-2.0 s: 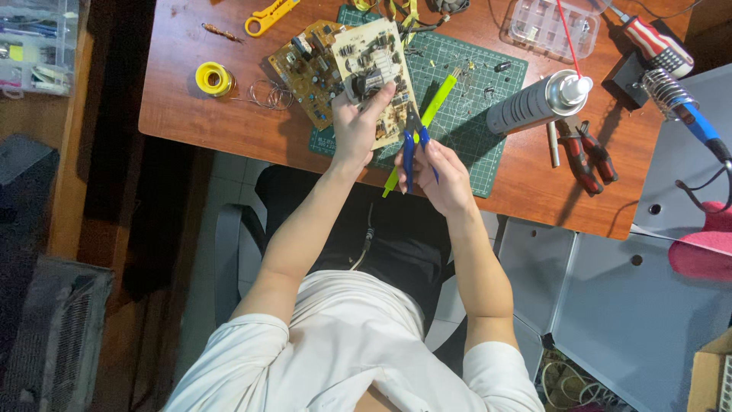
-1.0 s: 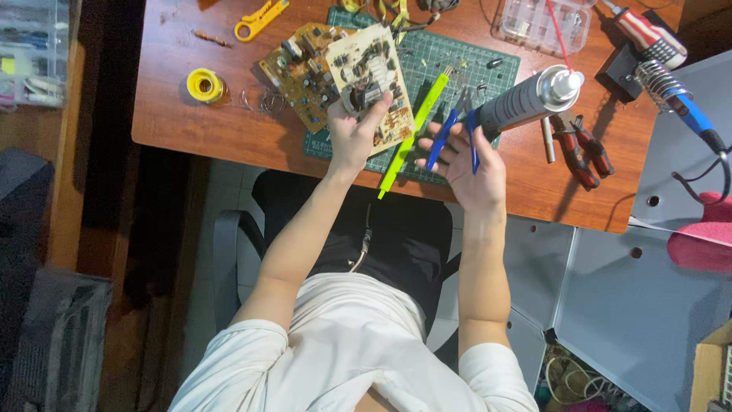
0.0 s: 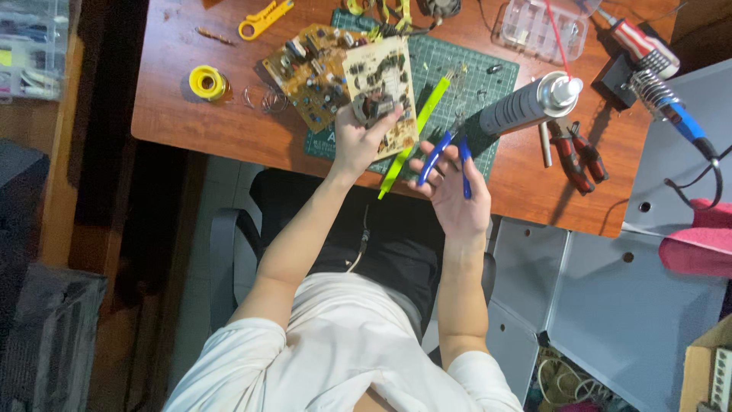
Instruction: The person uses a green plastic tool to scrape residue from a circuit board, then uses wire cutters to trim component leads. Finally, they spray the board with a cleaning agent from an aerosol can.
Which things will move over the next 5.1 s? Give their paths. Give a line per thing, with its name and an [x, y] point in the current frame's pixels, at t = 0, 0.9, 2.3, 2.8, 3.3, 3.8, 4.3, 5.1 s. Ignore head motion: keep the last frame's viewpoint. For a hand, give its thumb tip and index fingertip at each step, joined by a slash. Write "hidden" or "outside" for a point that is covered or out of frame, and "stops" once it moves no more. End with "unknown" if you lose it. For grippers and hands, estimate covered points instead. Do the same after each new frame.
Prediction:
blue-handled wire cutters: [450, 153] [448, 163] [431, 159] [428, 161] [427, 162] [441, 161] [431, 157] [430, 150]
left hand: [397, 111]/[389, 112] [402, 109]/[391, 114] [413, 114]/[400, 127] [410, 116]/[397, 128] [405, 110]/[393, 116] [405, 108]/[391, 114] [404, 116]/[396, 111] [395, 99]/[387, 96]
right hand: [470, 160]/[445, 151] [436, 172]/[432, 172] [419, 167]/[435, 173] [414, 164]/[430, 181] [422, 166]/[416, 189] [428, 165]/[435, 172] [419, 163]/[434, 167] [425, 157]/[412, 167]

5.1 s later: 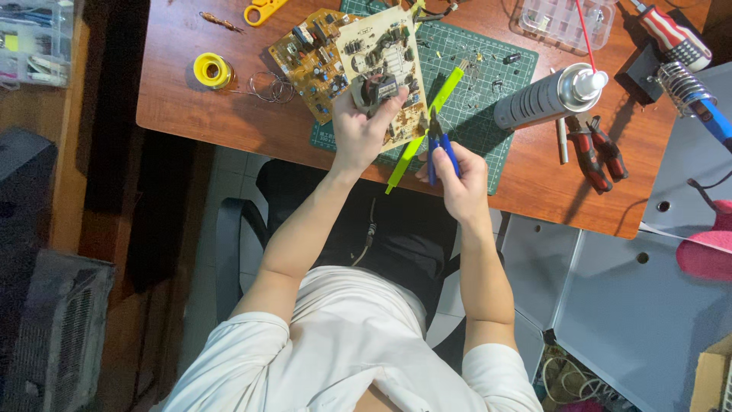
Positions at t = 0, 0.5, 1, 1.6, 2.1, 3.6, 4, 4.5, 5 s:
cream circuit board: [383, 77] [381, 78] [396, 91] [400, 99] [391, 93] [377, 84] stops
blue-handled wire cutters: [439, 144] [476, 145] [479, 146] stops
aerosol can with red straw: [547, 98] [547, 98] [547, 98] [547, 98] [555, 102] [455, 194] stops
left hand: [403, 90]/[395, 86] [399, 98]/[390, 82] [413, 113]/[404, 84] [412, 111]/[402, 89] [399, 112]/[383, 71] [387, 107]/[370, 87] stops
right hand: [434, 151]/[420, 161] [464, 151]/[468, 157] [464, 151]/[484, 154] [525, 95]/[614, 93] [538, 86]/[625, 89] [434, 187]/[463, 168] stops

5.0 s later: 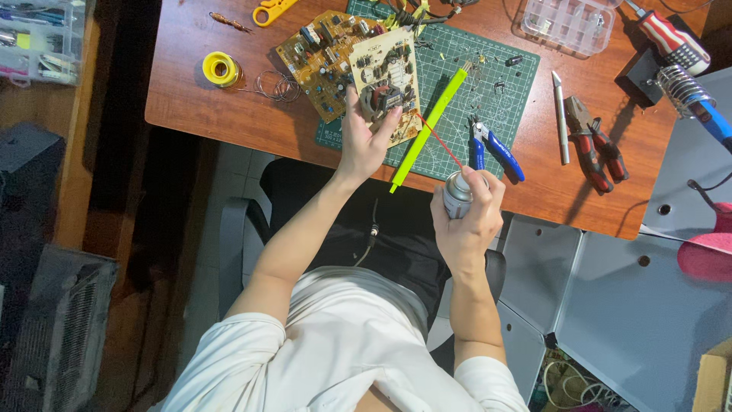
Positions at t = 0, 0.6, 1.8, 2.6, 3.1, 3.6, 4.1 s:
cream circuit board: [384, 87] [380, 87] [401, 75] stops
aerosol can with red straw: [459, 195] [472, 195] [453, 188] [453, 189] [455, 189] [454, 190] [559, 163]
left hand: [397, 110]/[378, 85] [391, 107]/[370, 76] [396, 96]/[385, 59] [399, 98]/[386, 62] [398, 97]/[386, 60] [398, 97]/[386, 62] [394, 97]/[380, 61]
right hand: [439, 187]/[467, 168] [447, 186]/[486, 171] [433, 183]/[461, 164] [434, 182]/[461, 164] [435, 184]/[462, 166] [434, 182]/[460, 165] [561, 146]/[631, 131]

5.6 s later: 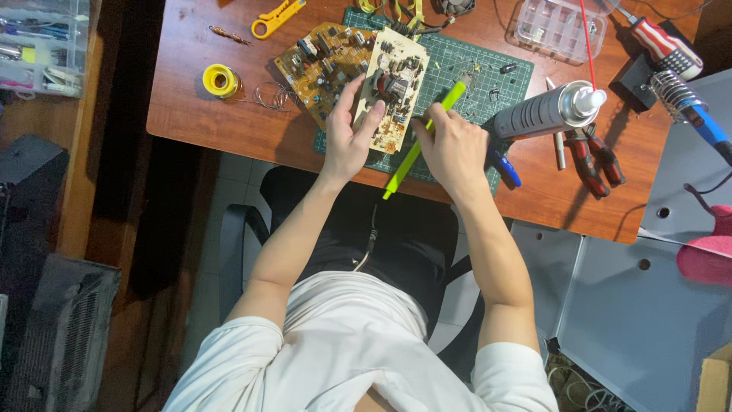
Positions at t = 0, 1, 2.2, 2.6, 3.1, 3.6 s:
neon green plastic tool: [423, 138] [475, 195] [450, 193] stops
left hand: [381, 105]/[371, 75] [396, 116]/[379, 81] stops
right hand: [416, 120]/[432, 124] [433, 159]/[435, 151] [419, 156]/[425, 170] stops

